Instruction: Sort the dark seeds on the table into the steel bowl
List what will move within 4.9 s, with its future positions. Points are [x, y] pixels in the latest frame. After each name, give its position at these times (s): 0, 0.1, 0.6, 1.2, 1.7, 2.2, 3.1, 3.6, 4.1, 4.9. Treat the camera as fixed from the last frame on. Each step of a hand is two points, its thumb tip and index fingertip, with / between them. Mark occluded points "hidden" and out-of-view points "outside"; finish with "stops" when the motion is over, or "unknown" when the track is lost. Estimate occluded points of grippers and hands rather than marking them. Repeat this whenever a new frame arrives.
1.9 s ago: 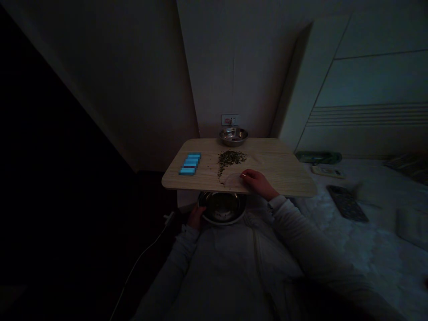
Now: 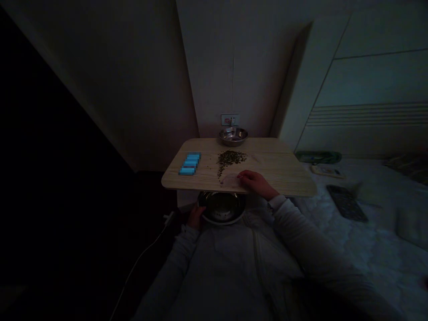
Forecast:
right hand: [239, 180]/[236, 180] [239, 180]/[236, 181] [240, 177]/[239, 180] [240, 178]/[237, 178] [237, 174]/[236, 177] [236, 175]/[235, 178] [236, 177]/[235, 180] [235, 179]/[233, 180] [234, 181]/[230, 182] [232, 185]/[231, 186]

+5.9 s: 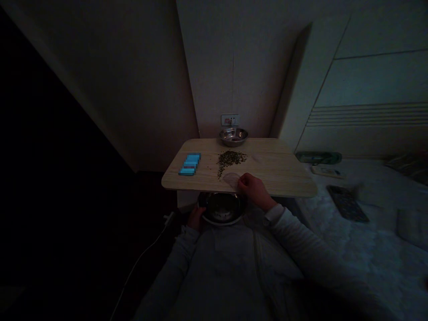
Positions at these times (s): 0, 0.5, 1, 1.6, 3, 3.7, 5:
clear plastic scraper: [231, 180] [252, 165] [263, 156] [231, 170] [230, 172] [228, 173] [228, 175]
right hand: [238, 183]/[239, 185] [259, 167]/[258, 169] [269, 158]/[267, 160] [238, 168]/[237, 171] [238, 170]/[235, 173] stops

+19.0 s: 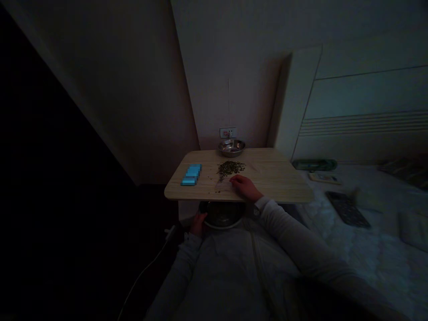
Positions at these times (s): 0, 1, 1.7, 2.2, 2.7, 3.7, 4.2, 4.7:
clear plastic scraper: [224, 185] [224, 185] [224, 184] [224, 184] [223, 188] [221, 187] [223, 185] [211, 188]
right hand: [230, 182]/[229, 184] [231, 181]/[230, 184] [230, 182]/[229, 184] [230, 182]/[230, 184] [229, 182]/[229, 185] [232, 185]/[227, 186] [231, 185]/[227, 182] [221, 191]/[214, 191]

